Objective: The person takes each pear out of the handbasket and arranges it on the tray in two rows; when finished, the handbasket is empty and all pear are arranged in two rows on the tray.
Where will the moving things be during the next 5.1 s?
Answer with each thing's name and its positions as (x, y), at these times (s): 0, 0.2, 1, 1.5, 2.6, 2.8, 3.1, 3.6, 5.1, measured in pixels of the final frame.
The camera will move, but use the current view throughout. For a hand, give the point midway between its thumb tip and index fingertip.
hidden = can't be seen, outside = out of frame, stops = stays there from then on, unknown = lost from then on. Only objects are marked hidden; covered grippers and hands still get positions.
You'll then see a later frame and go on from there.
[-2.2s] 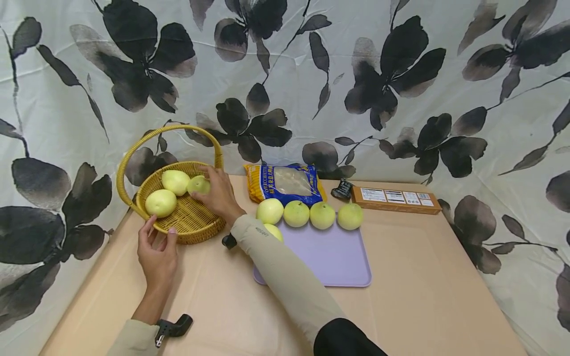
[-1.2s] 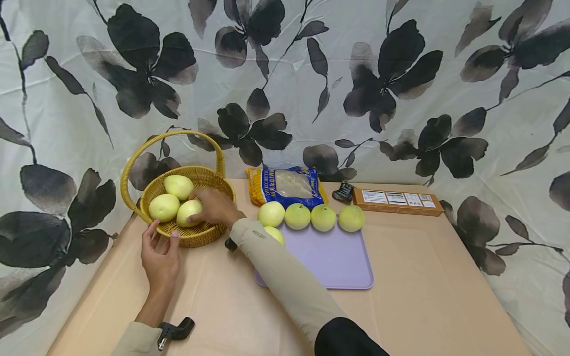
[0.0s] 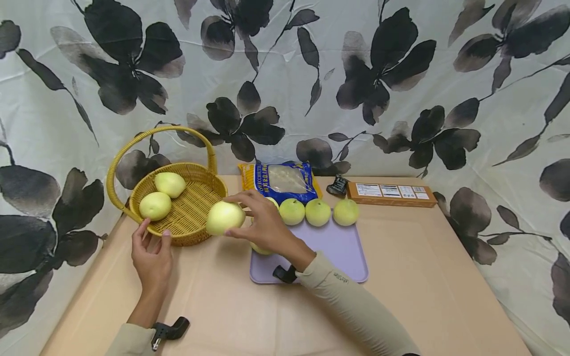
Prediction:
pale green pear: (225, 219) (245, 219) (295, 232) (292, 238) stops
right hand: (221, 218) (243, 218) (294, 231) (291, 239) (295, 235) (291, 228) (264, 219) (206, 212) (149, 202)

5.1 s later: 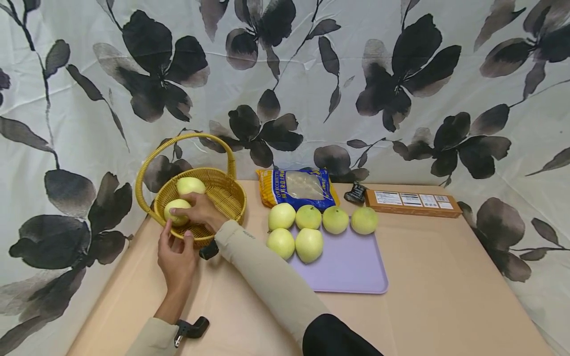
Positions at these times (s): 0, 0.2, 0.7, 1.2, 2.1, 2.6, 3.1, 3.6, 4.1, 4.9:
pale green pear: (177, 212) (179, 211) (186, 195) (226, 203) (300, 222) (339, 233) (339, 245) stops
right hand: (172, 205) (173, 204) (180, 191) (221, 198) (297, 220) (337, 231) (336, 246) (337, 244) (300, 222) (203, 194)

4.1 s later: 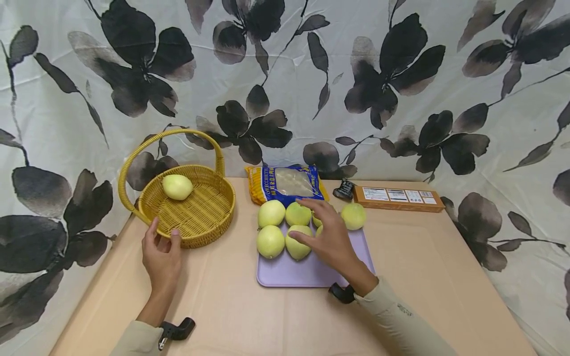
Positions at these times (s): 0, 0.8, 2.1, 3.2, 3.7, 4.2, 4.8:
pale green pear: (177, 187) (177, 187) (176, 187) (171, 200) (172, 206) (181, 215) (199, 204)
right hand: (291, 219) (190, 192) (169, 193) (162, 204) (163, 208) (173, 215) (190, 203)

